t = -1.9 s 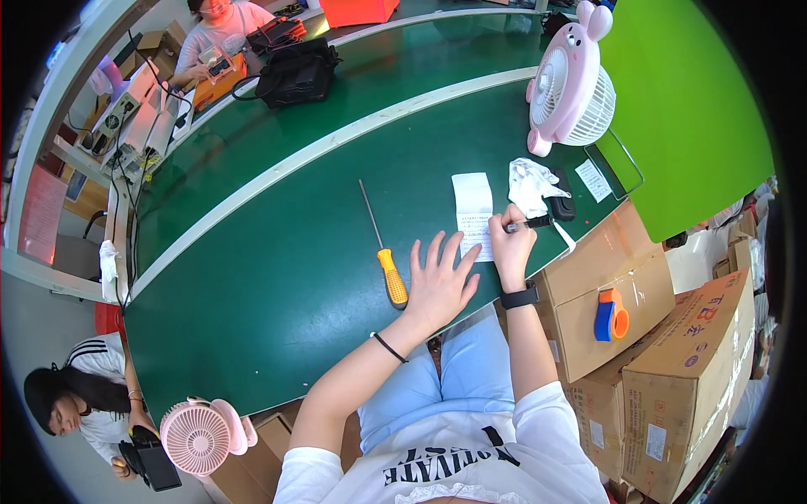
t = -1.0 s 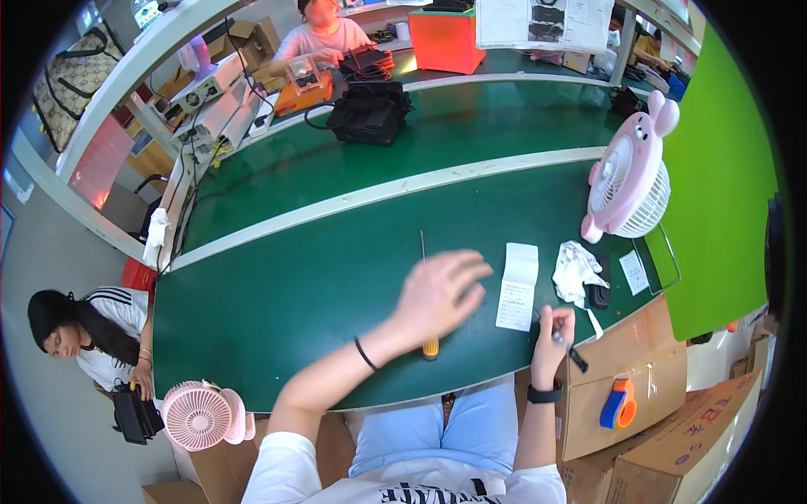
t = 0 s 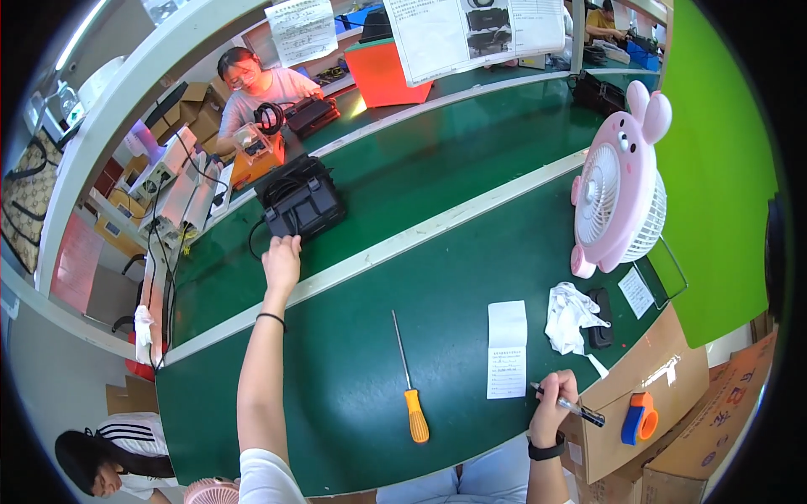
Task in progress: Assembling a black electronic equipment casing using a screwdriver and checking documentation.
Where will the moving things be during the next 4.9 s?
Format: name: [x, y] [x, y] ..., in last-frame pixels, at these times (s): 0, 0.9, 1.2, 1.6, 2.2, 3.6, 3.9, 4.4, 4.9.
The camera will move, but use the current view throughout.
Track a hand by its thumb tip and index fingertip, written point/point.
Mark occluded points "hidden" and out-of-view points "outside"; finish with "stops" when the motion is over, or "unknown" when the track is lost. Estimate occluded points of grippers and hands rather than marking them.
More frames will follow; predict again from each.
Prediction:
black marker pen: [570, 406] [544, 396] [530, 368] [502, 420] stops
black hinged casing with solar panel: [301, 202] [305, 326] [334, 395] [327, 437] [335, 431] [344, 429] [344, 431] [339, 432] [334, 434]
coiled black cable: hidden [300, 482] [300, 482] [300, 482] [321, 482] [262, 438] stops
left hand: [298, 237]/[293, 248] [326, 380]/[321, 375] [360, 457]/[351, 450] [308, 480]/[297, 477] [335, 479]/[299, 439] [344, 480]/[321, 468] [373, 480]/[352, 457] [382, 478]/[349, 455] [400, 475]/[359, 446]
right hand: [550, 373]/[547, 387] [531, 352]/[538, 343] [552, 330]/[540, 316] [458, 402]/[447, 389] [421, 439]/[416, 424] [432, 440]/[428, 438] [432, 440]/[428, 439] [428, 440]/[429, 440] [416, 445]/[426, 442]

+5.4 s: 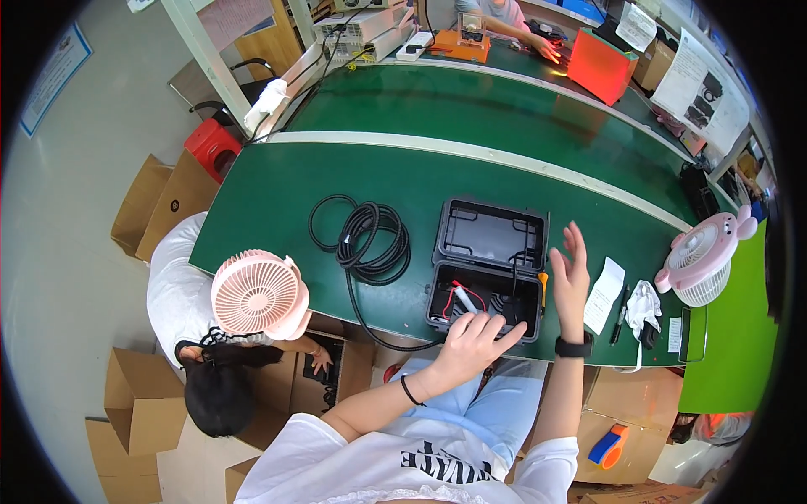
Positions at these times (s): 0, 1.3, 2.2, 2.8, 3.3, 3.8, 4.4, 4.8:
left hand: [496, 336]/[522, 321] [449, 335]/[430, 323] [448, 327]/[430, 318] [456, 288]/[421, 263] [456, 294]/[444, 259] [457, 286]/[444, 259] [462, 273]/[449, 255] [463, 275]/[450, 257]
right hand: [557, 249]/[568, 227] [543, 297]/[551, 277] [547, 236]/[552, 206] [516, 300]/[548, 263] [500, 311]/[542, 274] [502, 308]/[543, 267] [515, 288]/[535, 266] [515, 284]/[539, 253]

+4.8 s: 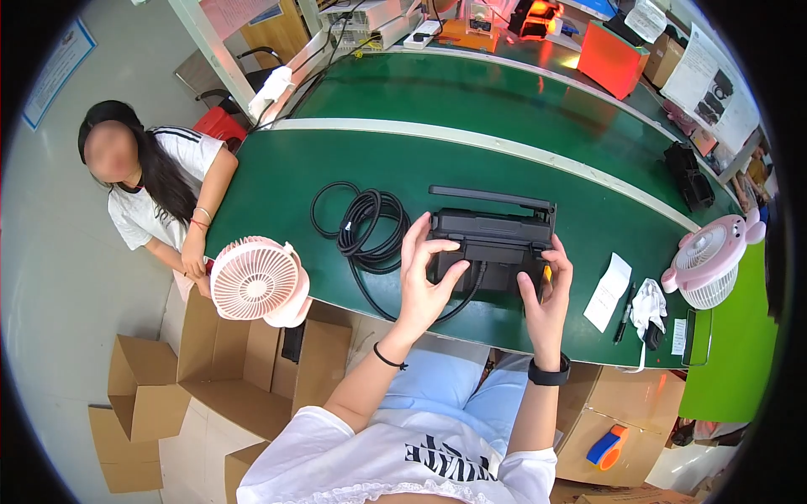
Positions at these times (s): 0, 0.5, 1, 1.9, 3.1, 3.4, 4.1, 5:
yellow-handled screwdriver: [547, 270] [547, 270] [547, 270] [547, 270] [547, 270] [547, 270] [562, 303] [504, 316]
black hinged casing with solar panel: [489, 244] [490, 234] [491, 221] [490, 223] [489, 223] [491, 224] [495, 222] [492, 217]
left hand: [465, 265]/[453, 246] [462, 252]/[452, 229] [469, 226]/[474, 187] [456, 224]/[455, 222] [457, 231]/[453, 236] [474, 227]/[471, 227] [501, 201]/[501, 190] [476, 185]/[482, 183]
right hand: [519, 277]/[545, 245] [500, 285]/[521, 249] [503, 254]/[523, 221] [521, 244]/[524, 247] [527, 243]/[525, 244] [544, 247]/[540, 240] [546, 334]/[563, 315] [499, 347]/[514, 321]

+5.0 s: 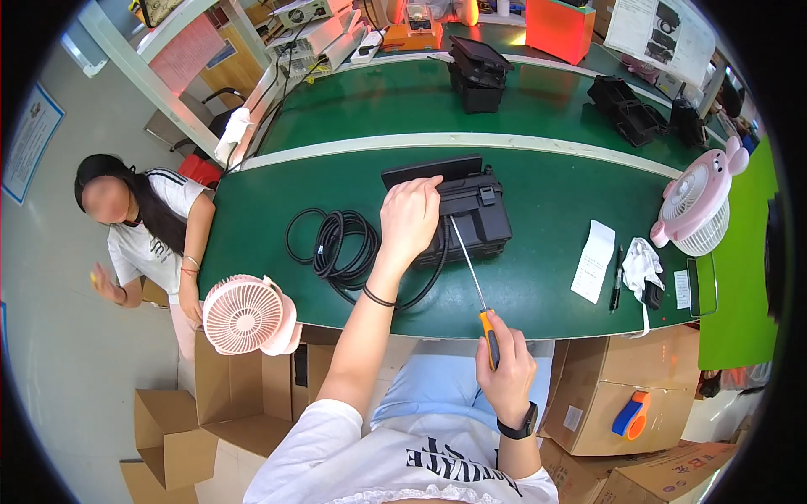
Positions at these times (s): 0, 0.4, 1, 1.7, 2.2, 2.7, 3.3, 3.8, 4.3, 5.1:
yellow-handled screwdriver: [483, 309] [478, 317] [463, 314] [455, 325] [574, 313] [573, 283] [542, 276] [540, 275] [540, 274] [534, 275]
black hinged casing with solar panel: [454, 213] [454, 211] [447, 203] [452, 207] [475, 252] [438, 303] [412, 266] [401, 270] [325, 168] [221, 254]
black hinged casing with solar panel: [478, 74] [478, 74] [478, 74] [478, 74] [478, 74] [478, 74] [478, 74] [478, 74] [478, 74] [425, 47]
left hand: [431, 186]/[438, 182] [426, 184]/[436, 182] [419, 189]/[432, 180] [412, 199]/[428, 187] [428, 258]/[441, 239] [444, 342]/[439, 329] [418, 321]/[402, 293] [409, 314]/[399, 298] [336, 188]/[303, 160] [427, 111]/[421, 89]
right hand: [486, 340]/[494, 312] [479, 352]/[494, 316] [460, 350]/[476, 313] [448, 361]/[455, 329] [536, 332]/[544, 325] [533, 285]/[544, 292] [488, 286]/[509, 292] [492, 282]/[510, 288] [512, 285]/[522, 293] [507, 291]/[516, 297]

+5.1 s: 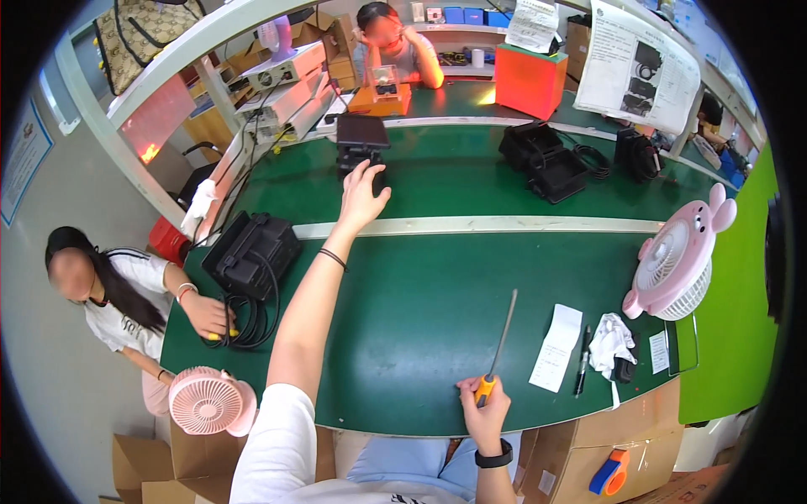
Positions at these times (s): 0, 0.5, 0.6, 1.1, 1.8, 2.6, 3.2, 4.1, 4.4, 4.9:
yellow-handled screwdriver: [492, 370] [489, 363] [492, 361] [501, 366] [514, 366] [509, 372] [513, 373] stops
black hinged casing with solar panel: [362, 147] [356, 169] [356, 169] [361, 333] [412, 400] [431, 355] [420, 353] [415, 362] [415, 363] [420, 357]
coiled black cable with plug: hidden hidden hidden hidden hidden [425, 382] [298, 328] stops
left hand: [387, 192]/[382, 167] [359, 184]/[358, 184] [353, 193]/[350, 198] [412, 349]/[400, 361] [393, 372]/[420, 364] [428, 332]/[418, 305] [290, 337]/[259, 315] [408, 401]/[419, 384] [387, 402]/[397, 388] [454, 423]/[467, 376]
right hand: [466, 384]/[474, 389] [467, 378]/[475, 380] [468, 377]/[476, 378] [475, 376]/[483, 382] [486, 375]/[495, 378] [479, 389]/[496, 369] [481, 393]/[493, 372] stops

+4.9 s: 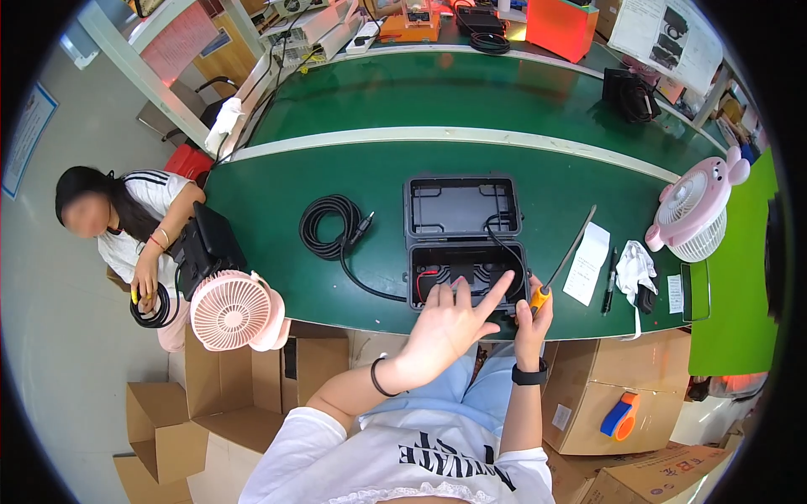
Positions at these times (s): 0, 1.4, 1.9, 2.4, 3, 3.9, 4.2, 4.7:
yellow-handled screwdriver: [547, 286] [577, 210] [581, 257] [563, 250] [553, 245] [536, 256] [559, 252] [530, 255]
black hinged casing with solar panel: [467, 246] [478, 250] [462, 242] [452, 237] [457, 228] stops
left hand: [491, 327]/[510, 270] [485, 319]/[502, 298] [485, 310]/[485, 265] [442, 290]/[382, 259] [433, 270]/[416, 251] [426, 256]/[407, 239] [425, 256]/[407, 239] [425, 251]/[407, 231]
right hand: [519, 300]/[529, 279] [539, 233]/[554, 226] [528, 258]/[544, 261] [523, 277]/[540, 266] [512, 266]/[528, 256] [510, 286]/[519, 275] [511, 279]/[526, 269] [506, 280]/[506, 259]

